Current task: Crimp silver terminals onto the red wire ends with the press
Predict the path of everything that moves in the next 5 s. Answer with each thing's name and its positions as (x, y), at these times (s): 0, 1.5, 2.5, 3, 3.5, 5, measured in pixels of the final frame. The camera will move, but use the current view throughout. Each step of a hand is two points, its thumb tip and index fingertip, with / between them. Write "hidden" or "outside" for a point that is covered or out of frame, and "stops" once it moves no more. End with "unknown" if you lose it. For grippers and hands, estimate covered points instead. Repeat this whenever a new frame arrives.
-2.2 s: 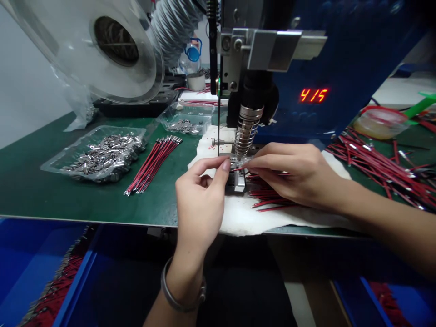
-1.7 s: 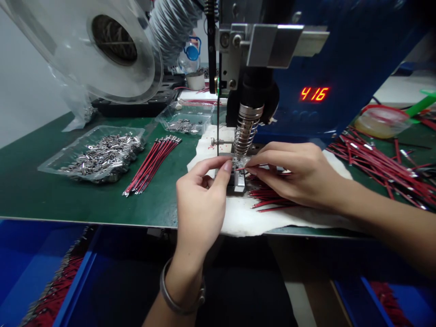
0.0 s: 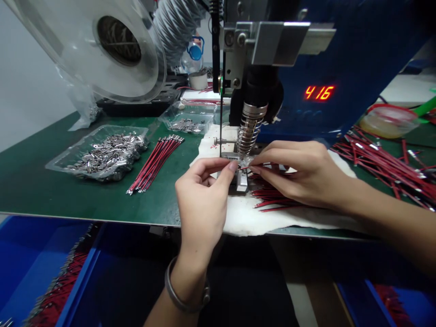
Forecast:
short red wire: (279, 170) (275, 162) (274, 162) (274, 162) (286, 173) (281, 174)

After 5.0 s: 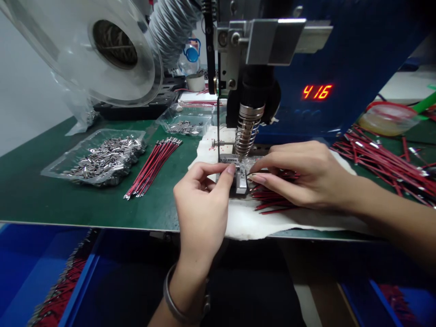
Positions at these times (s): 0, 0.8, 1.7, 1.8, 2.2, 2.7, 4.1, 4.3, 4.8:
short red wire: (281, 176) (254, 171) (249, 170) (249, 170) (266, 167) stops
right hand: (260, 179)/(255, 180) (261, 166)/(264, 175) (255, 169)/(253, 170) (255, 168)/(253, 169) (254, 171)/(252, 171) (252, 172)/(250, 173) (251, 168)/(250, 173) stops

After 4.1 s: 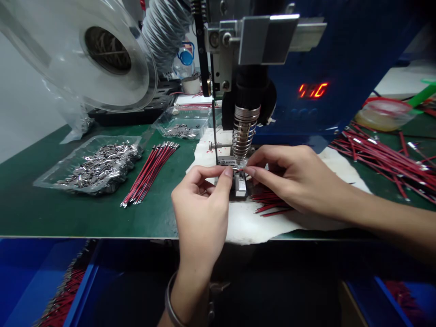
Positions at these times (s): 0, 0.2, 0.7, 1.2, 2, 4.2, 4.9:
short red wire: (266, 170) (266, 170) (265, 170) (265, 169) (266, 170) (413, 127) hidden
small silver terminal: (236, 170) (236, 171) (236, 171) (234, 171) (234, 170) (228, 176) (174, 125)
left hand: (234, 169)/(229, 174) (233, 169)/(230, 174) (234, 168)/(228, 174) (232, 168)/(227, 174) (233, 168)/(226, 174) (228, 174)/(223, 181) (173, 125)/(167, 131)
right hand: (250, 170)/(249, 175) (250, 170)/(249, 175) (250, 170)/(248, 177) (250, 170)/(248, 176) (251, 170)/(248, 176) (433, 134)/(423, 114) (293, 210)/(291, 197)

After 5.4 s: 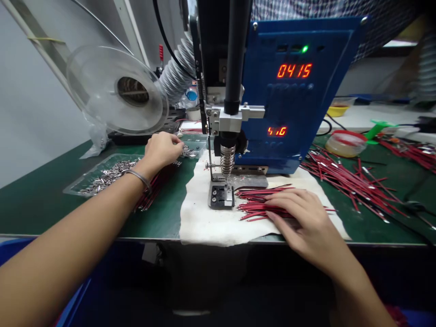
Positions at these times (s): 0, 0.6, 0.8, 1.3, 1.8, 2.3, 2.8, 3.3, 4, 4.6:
left hand: (184, 146)/(181, 145) (149, 194)/(138, 195) (145, 201)/(132, 207) (141, 202)/(126, 212) (138, 200)/(124, 204) (119, 175)/(108, 183) (130, 167)/(124, 168) (136, 170)/(130, 171) (136, 173)/(129, 175) (130, 175)/(124, 180)
right hand: (272, 214)/(268, 207) (279, 212)/(273, 209) stops

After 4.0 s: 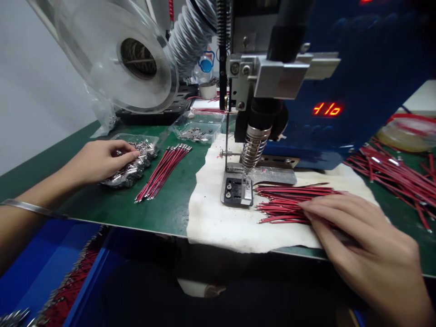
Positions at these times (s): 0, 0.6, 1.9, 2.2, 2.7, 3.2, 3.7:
left hand: (140, 156)/(134, 158) (135, 158)/(129, 163) (139, 158)/(127, 165) stops

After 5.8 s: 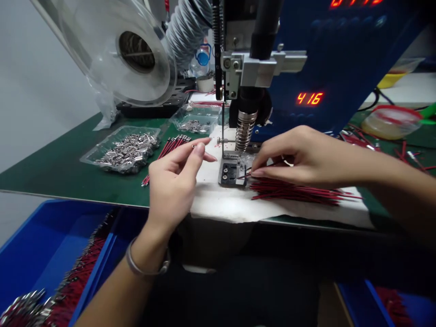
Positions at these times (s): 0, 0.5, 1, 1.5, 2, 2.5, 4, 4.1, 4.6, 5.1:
small silver terminal: (196, 146) (205, 135) (222, 150) (229, 155) (234, 156) (236, 159) stops
left hand: (205, 149)/(211, 143) (207, 136)/(208, 134) (225, 152)/(222, 152) (228, 153)/(224, 157) (234, 157)/(233, 156) (236, 158)/(233, 159) (238, 158)/(234, 162) (236, 158)/(233, 160) stops
right hand: (260, 175)/(254, 179) (259, 165)/(253, 167) (258, 166)/(249, 166) (257, 167)/(246, 165) (257, 168)/(247, 167) (257, 169)/(246, 168) (256, 170)/(247, 170) stops

